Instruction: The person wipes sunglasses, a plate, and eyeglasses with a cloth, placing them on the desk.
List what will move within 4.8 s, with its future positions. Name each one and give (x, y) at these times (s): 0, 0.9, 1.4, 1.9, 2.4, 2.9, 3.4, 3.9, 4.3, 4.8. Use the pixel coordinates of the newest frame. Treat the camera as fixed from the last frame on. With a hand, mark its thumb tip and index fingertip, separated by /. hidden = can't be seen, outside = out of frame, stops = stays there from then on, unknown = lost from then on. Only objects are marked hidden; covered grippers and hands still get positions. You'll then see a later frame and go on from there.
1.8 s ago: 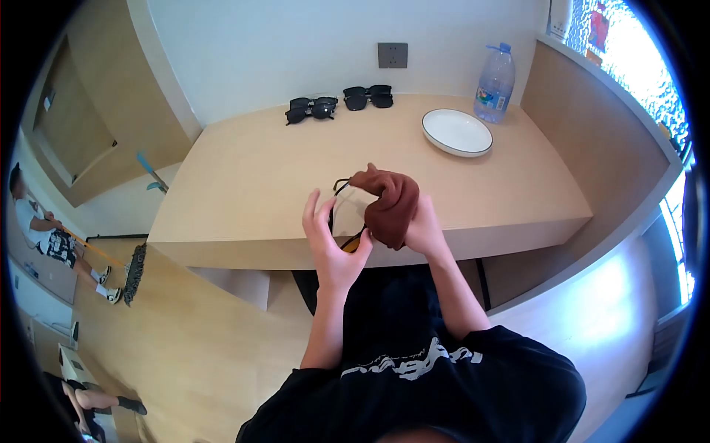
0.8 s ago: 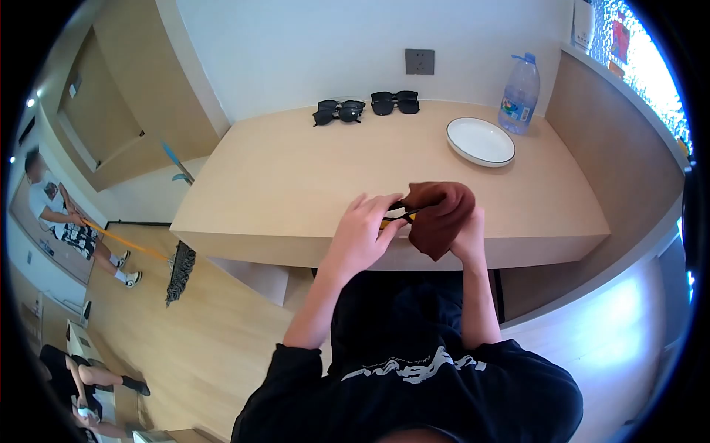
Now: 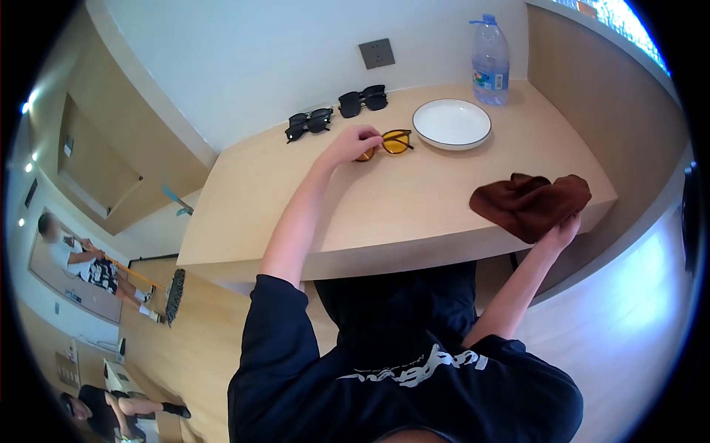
brown cloth: (530, 205) (522, 199) (518, 197) (390, 210) (349, 179) (364, 211) (408, 187) (432, 171) (441, 187) (438, 188)
yellow-lens sunglasses: (383, 145) (374, 111) (368, 110) (359, 113) stops
left hand: (382, 140)/(382, 143) (376, 120)/(365, 106) (363, 113)/(358, 96) (374, 228)/(365, 202) (293, 203)/(282, 195) (329, 194)/(318, 204) (391, 172)/(395, 155) (311, 154)/(315, 142) (306, 136)/(306, 113) (304, 138)/(305, 120)
right hand: (575, 198)/(571, 183) (573, 189)/(561, 171) (568, 186)/(554, 166) (399, 154)/(391, 151) (395, 101)/(392, 94) (402, 185)/(397, 180) (381, 190)/(382, 169) (413, 157)/(415, 136) (413, 174)/(418, 163) (408, 182)/(414, 174)

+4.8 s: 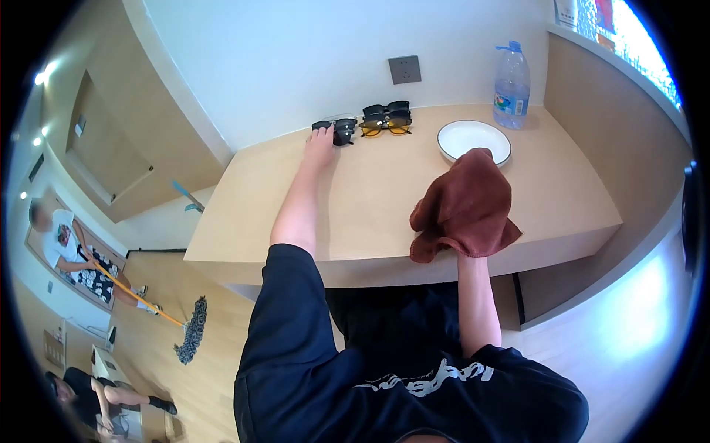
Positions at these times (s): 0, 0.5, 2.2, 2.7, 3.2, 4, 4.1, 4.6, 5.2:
brown cloth: (466, 208) (461, 216) (382, 288) (402, 256) (462, 245) (459, 286) (461, 286) (469, 270) (414, 254)
black sunglasses: (335, 136) (300, 168) (312, 254) (313, 259) (354, 300) (375, 318) (375, 318) (397, 272) (386, 235)
left hand: (328, 146)/(330, 128) (306, 170)/(303, 174) (294, 261)/(325, 261) (304, 265)/(329, 280) (336, 297)/(353, 315) (366, 317)/(368, 335) (363, 318)/(365, 336) (391, 278)/(391, 282) (388, 255)/(383, 260)
right hand: (439, 200)/(445, 193) (429, 207)/(435, 203) (347, 267)/(357, 271) (404, 214)/(398, 236) (441, 245)/(448, 220) (432, 284)/(432, 288) (436, 278)/(435, 280) (443, 264)/(432, 252) (395, 244)/(395, 236)

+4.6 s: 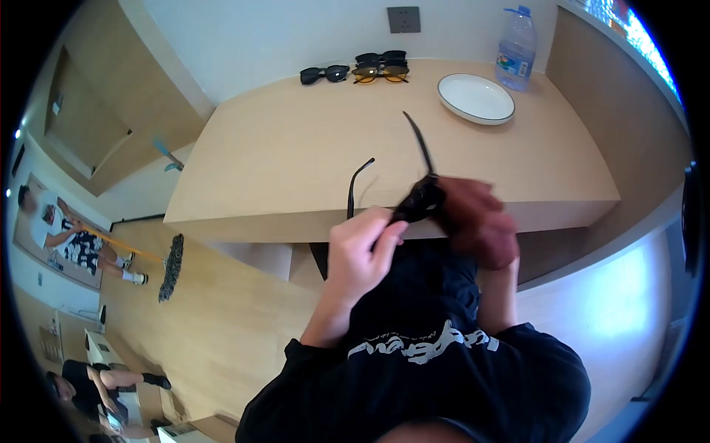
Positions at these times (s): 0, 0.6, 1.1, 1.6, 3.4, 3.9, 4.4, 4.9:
brown cloth: (477, 218) (419, 195) (431, 184) (395, 231) (451, 208) (472, 182) (448, 216) (551, 210)
black sunglasses: (397, 217) (386, 175) (345, 188) (341, 193) (405, 240) (366, 223) (412, 209) (388, 115)
left hand: (392, 223)/(392, 227) (389, 196)/(383, 201) (343, 189)/(362, 190) (336, 212)/(377, 203) (399, 263)/(409, 237) (363, 235)/(361, 229) (401, 219)/(395, 206) (386, 112)/(387, 105)
right hand: (448, 211)/(437, 196) (398, 182)/(397, 175) (428, 161)/(418, 152) (368, 234)/(373, 201) (487, 171)/(458, 175) (477, 181)/(463, 185) (471, 172)/(445, 164) (584, 178)/(575, 191)

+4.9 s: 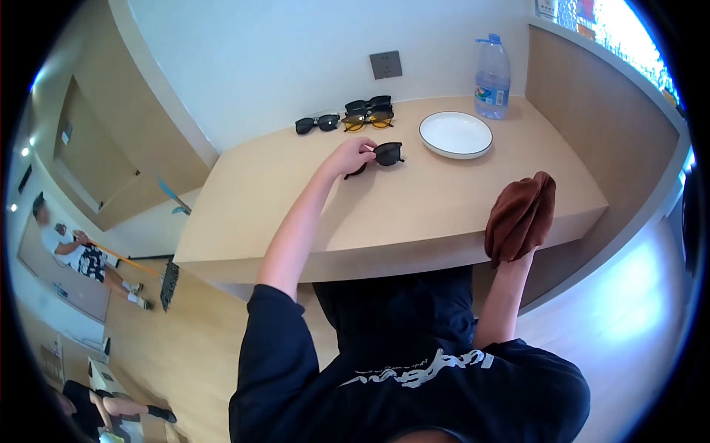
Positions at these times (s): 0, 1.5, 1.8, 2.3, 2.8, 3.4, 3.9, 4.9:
brown cloth: (520, 218) (504, 210) (509, 208) (506, 213) (504, 213) (369, 243) (390, 259) (421, 256)
black sunglasses: (374, 157) (369, 130) stops
black sunglasses: (317, 124) (317, 124) (319, 123) (319, 125) (302, 157) (344, 223) (325, 269) (375, 298)
left hand: (372, 154)/(373, 148) (323, 137)/(311, 124) (328, 134)/(323, 109) (321, 136)/(321, 113) (299, 162)/(295, 157) (342, 233)/(343, 226) (318, 271)/(319, 262) (367, 300)/(372, 310)
right hand: (549, 183)/(540, 196) (518, 180)/(507, 179) (534, 197)/(513, 171) (523, 188)/(513, 175) (529, 189)/(514, 183) (360, 221)/(355, 208) (378, 249)/(366, 234) (412, 262)/(395, 251)

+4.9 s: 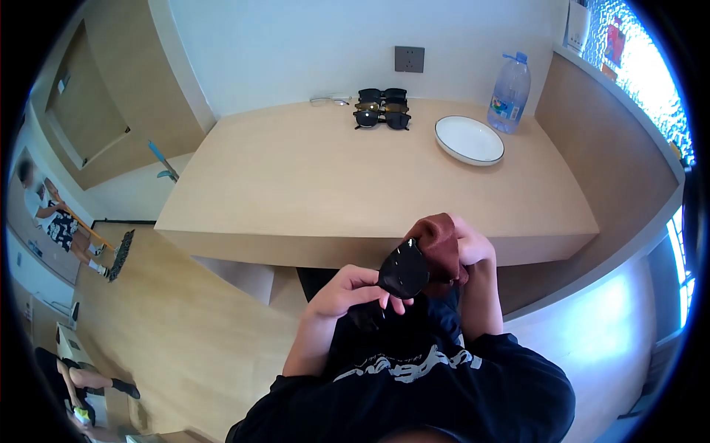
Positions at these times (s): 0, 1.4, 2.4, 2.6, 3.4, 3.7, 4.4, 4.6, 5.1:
brown cloth: (439, 250) (418, 223) (389, 235) (383, 230) (384, 232) (380, 236) (394, 256) (401, 249) (390, 239)
black sunglasses: (388, 288) (333, 226) (382, 200) (376, 201) (378, 206) (369, 206) (401, 227) (393, 225) (374, 209)
left hand: (385, 290)/(387, 300) (323, 230)/(349, 241) (394, 247)/(387, 231) (387, 241)/(380, 232) (385, 236)/(382, 226) (382, 247)/(378, 235) (403, 267)/(397, 249) (394, 259)/(392, 239) (391, 256)/(387, 253)
right hand: (432, 255)/(413, 243) (445, 237)/(398, 203) (397, 206)/(389, 193) (381, 214)/(385, 195) (390, 211)/(386, 194) (390, 205)/(388, 198) (405, 226)/(390, 223) (434, 211)/(386, 225) (403, 202)/(387, 214)

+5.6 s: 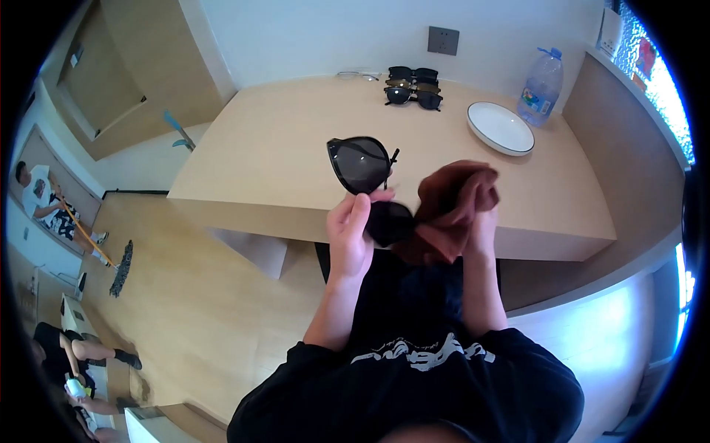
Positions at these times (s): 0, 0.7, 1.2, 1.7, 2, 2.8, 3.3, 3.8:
brown cloth: (450, 208) (405, 225) (401, 246) (420, 216) (465, 197) (463, 232) (490, 225) (495, 223)
black sunglasses: (373, 194) (379, 182) (367, 199) (353, 201) (350, 203) (395, 178) (416, 130) (415, 112)
left hand: (359, 193)/(387, 192) (377, 195)/(402, 192) (373, 203)/(399, 202) (332, 196)/(350, 217) (326, 196)/(345, 221) (380, 179)/(410, 172) (420, 126)/(418, 124) (418, 108)/(417, 100)
right hand: (480, 174)/(464, 174) (398, 227)/(389, 226) (396, 237)/(388, 236) (427, 237)/(415, 224) (467, 186)/(463, 180) (469, 225)/(460, 216) (504, 216)/(500, 203) (516, 210)/(506, 201)

